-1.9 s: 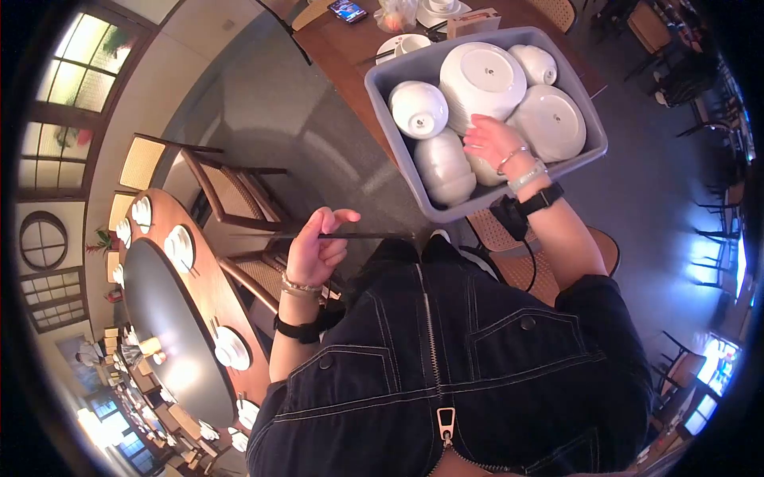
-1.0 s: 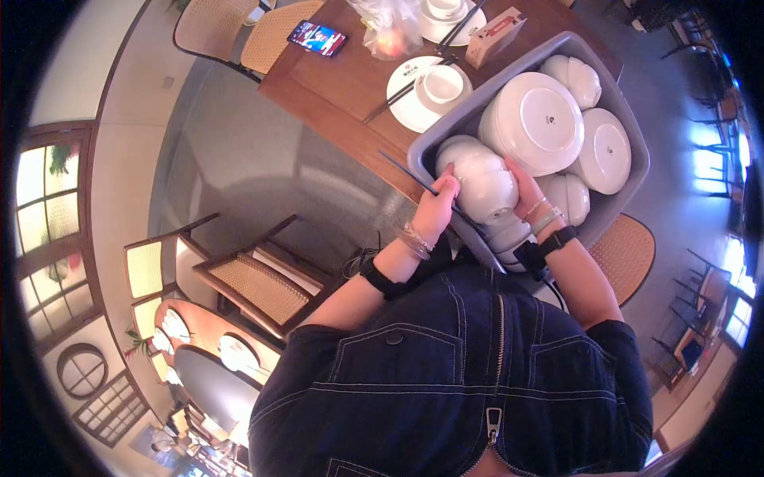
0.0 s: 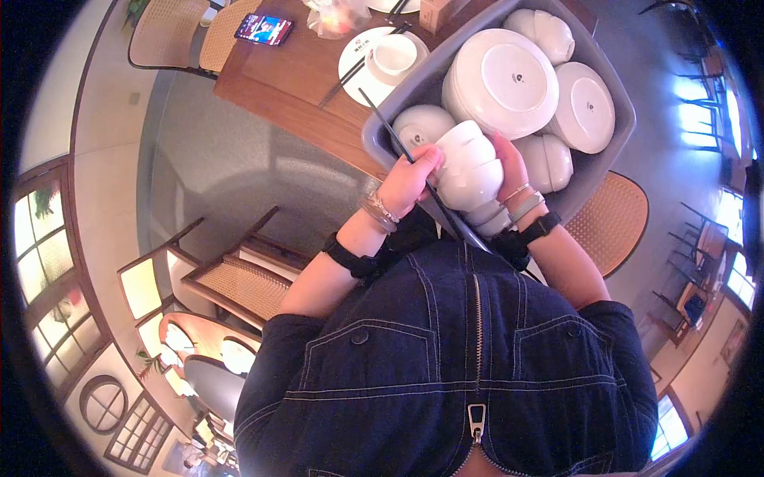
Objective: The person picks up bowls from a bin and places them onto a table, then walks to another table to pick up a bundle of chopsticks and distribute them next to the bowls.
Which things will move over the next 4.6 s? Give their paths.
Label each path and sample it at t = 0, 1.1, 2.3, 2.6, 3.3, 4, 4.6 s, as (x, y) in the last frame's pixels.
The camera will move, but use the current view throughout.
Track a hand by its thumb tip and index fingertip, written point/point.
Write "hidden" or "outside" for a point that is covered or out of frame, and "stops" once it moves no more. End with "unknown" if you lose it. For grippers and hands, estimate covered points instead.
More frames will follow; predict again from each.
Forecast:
black chopstick: (412, 161) (448, 204) (415, 213) (423, 203) (627, 391) (651, 372) (678, 341)
white bowl with logo: (462, 145) (479, 163) (480, 172) (544, 205) (625, 390) (616, 404) (658, 379)
left hand: (438, 147)/(440, 164) (476, 211)/(469, 211) (427, 172)/(435, 182) (477, 191)/(485, 184) (627, 387)/(619, 377) (639, 380)/(633, 382) (668, 349)/(669, 350)
right hand: (492, 132)/(473, 130) (518, 154)/(488, 155) (498, 177)/(492, 147) (557, 217)/(553, 183) (620, 397)/(636, 378) (613, 410)/(621, 397) (657, 384)/(659, 375)

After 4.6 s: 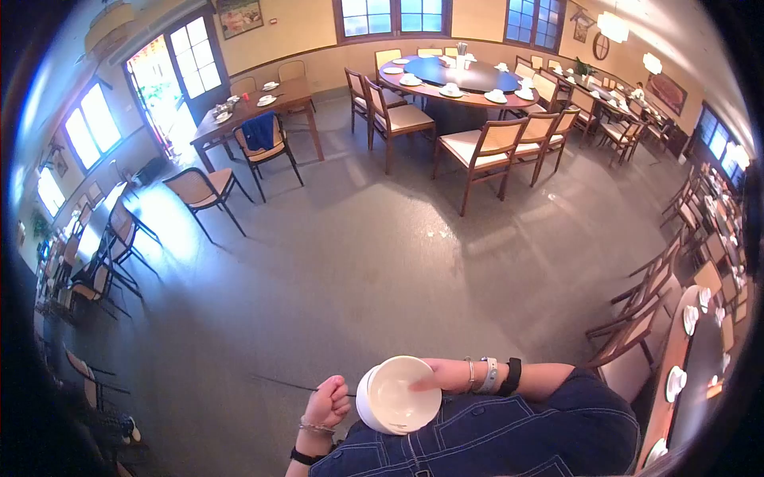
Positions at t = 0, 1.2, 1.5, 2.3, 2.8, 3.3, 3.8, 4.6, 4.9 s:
black chopstick: (306, 388) (304, 100) (313, 83) (325, 56) (333, 50) (341, 46) (347, 42) (352, 45) (353, 45)
white bowl with logo: (402, 394) (314, 98) (323, 82) (329, 55) (339, 47) (349, 44) (346, 38) (399, 77) (397, 74)
left hand: (336, 379)/(337, 387) (316, 103)/(315, 103) (323, 87)/(322, 86) (330, 57)/(335, 59) (345, 51)/(348, 52) (354, 46)/(354, 47) stops
right hand: (412, 391)/(391, 374) (322, 94)/(317, 89) (329, 77)/(325, 74) (335, 49)/(334, 46) (345, 42)/(345, 42) (355, 40)/(356, 41) (350, 38)/(351, 40) (400, 80)/(403, 80) (398, 77)/(401, 78)

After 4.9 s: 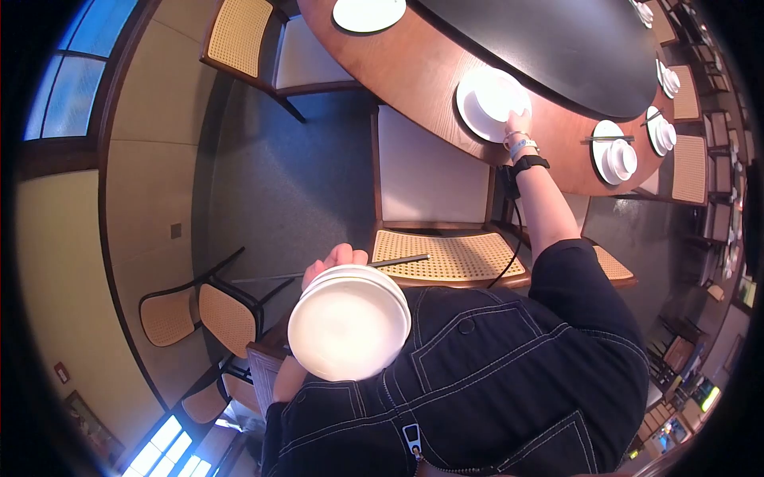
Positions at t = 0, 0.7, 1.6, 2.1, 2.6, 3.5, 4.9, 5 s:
black chopstick: (328, 270) (288, 271) hidden hidden outside (167, 4) outside outside
white bowl with logo: (347, 328) (300, 328) (127, 253) (99, 91) outside (386, 7) hidden hidden
white bowl with logo: hidden hidden hidden hidden (169, 20) (161, 30) outside outside
left hand: (316, 258)/(340, 283) (283, 256)/(298, 282) (138, 202)/(144, 207) (151, 88)/(166, 82) outside outside/(164, 8) outside outside
right hand: (513, 111)/(518, 106) (526, 112)/(536, 120) (127, 234)/(115, 214) (121, 67)/(112, 57) outside (391, 19)/(406, 22) outside outside

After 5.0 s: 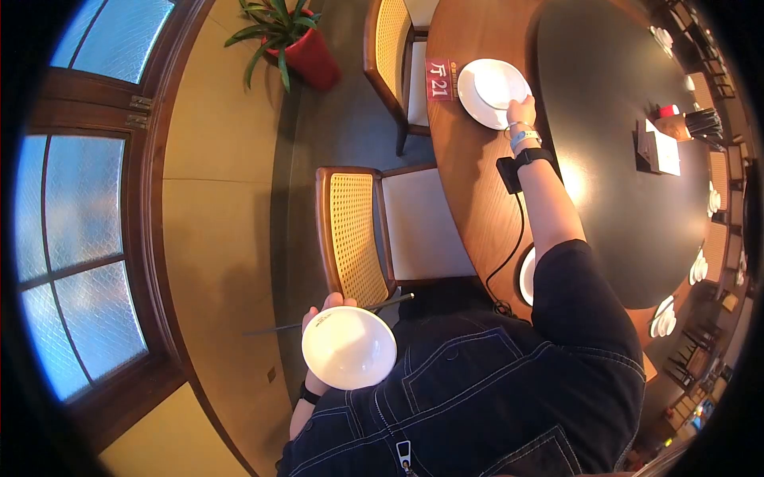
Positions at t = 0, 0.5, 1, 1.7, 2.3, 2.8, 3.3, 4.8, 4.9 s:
black chopstick: (332, 315) (339, 292) (312, 332) (415, 451) outside outside outside (701, 374) (704, 365)
white bowl with logo: (349, 347) (357, 326) (328, 361) (429, 468) outside outside outside (677, 418) (684, 408)
left hand: (310, 311)/(335, 309) (317, 284)/(342, 276) (292, 322)/(315, 330) (437, 454)/(433, 457) outside outside outside (704, 372)/(701, 374) (707, 361)/(705, 364)
right hand: (515, 102)/(526, 95) (512, 103)/(524, 99) (432, 229)/(427, 210) outside/(446, 467) outside outside outside (675, 423)/(676, 420) (682, 413)/(683, 410)

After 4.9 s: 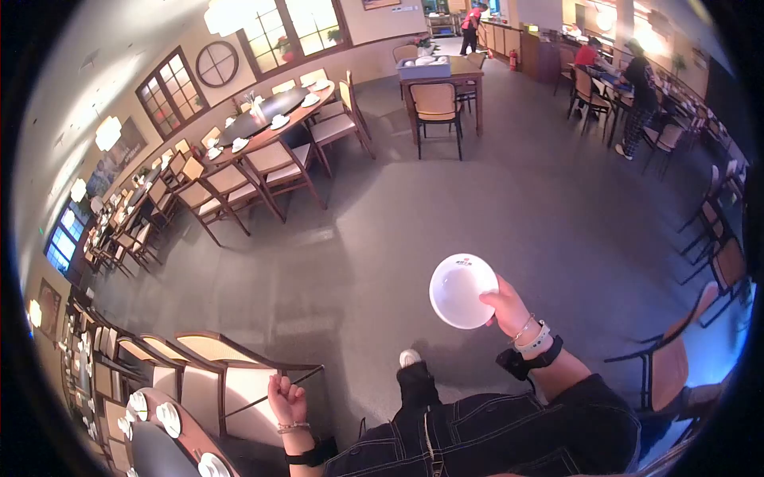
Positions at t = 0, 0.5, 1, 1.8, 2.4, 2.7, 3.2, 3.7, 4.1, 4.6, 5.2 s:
black chopstick: (281, 390) (306, 182) (333, 130) (362, 72) (373, 58) (380, 54) (386, 53) (389, 54) (390, 54) (397, 58) (440, 66)
white bowl with logo: (464, 291) (436, 158) (397, 96) (414, 63) (426, 61) (430, 61) (426, 64) stops
left hand: (270, 376)/(276, 386) (317, 174)/(317, 176) (345, 131)/(344, 132) (369, 71)/(368, 73) (379, 58)/(378, 58) (386, 55)/(384, 55) (391, 54)/(389, 55) (391, 54)/(390, 55) (394, 54)/(393, 55) (400, 55)/(399, 56) (429, 59)/(427, 61)
right hand: (484, 294)/(476, 276) (433, 153)/(432, 147) (400, 84)/(399, 87) (414, 54)/(415, 56) (424, 53)/(427, 54) (427, 55)/(430, 53) (420, 62)/(424, 57) (417, 63)/(426, 60) (414, 57)/(418, 55) (397, 62)/(398, 64) (428, 69)/(426, 71)

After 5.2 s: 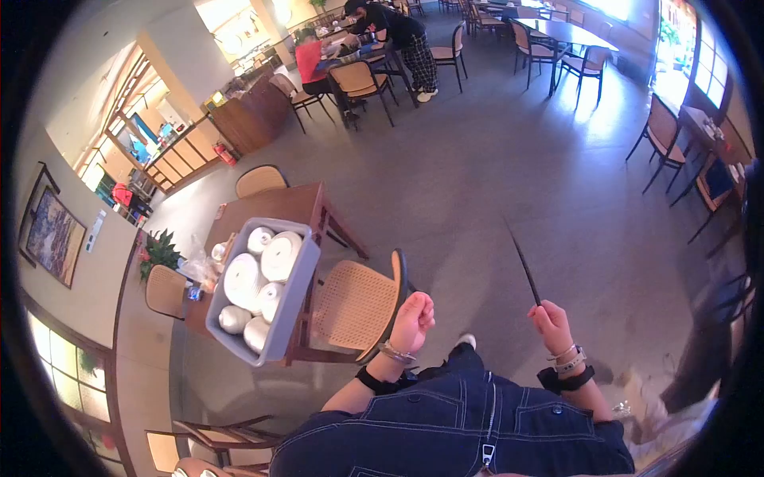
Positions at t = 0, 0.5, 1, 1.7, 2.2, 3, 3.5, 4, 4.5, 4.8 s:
black chopstick: (525, 268) (505, 118) (467, 42) (386, 35) (348, 42) (276, 67) (256, 73) (250, 75) (263, 63) (269, 55)
left hand: (419, 296)/(426, 306) (435, 186)/(438, 188) (408, 113)/(411, 116) (344, 92)/(346, 92) (313, 84)/(315, 84) (258, 91)/(260, 90) (242, 90)/(244, 90) (239, 86)/(241, 85) (259, 68)/(260, 67) (266, 60)/(267, 58)
right hand: (536, 310)/(532, 319) (517, 141)/(513, 150) (472, 50)/(466, 50) (390, 45)/(387, 43) (350, 48)/(348, 46) (281, 68)/(280, 69) (261, 74)/(260, 75) (251, 75)/(250, 77) (261, 64)/(261, 66) (267, 58)/(267, 59)

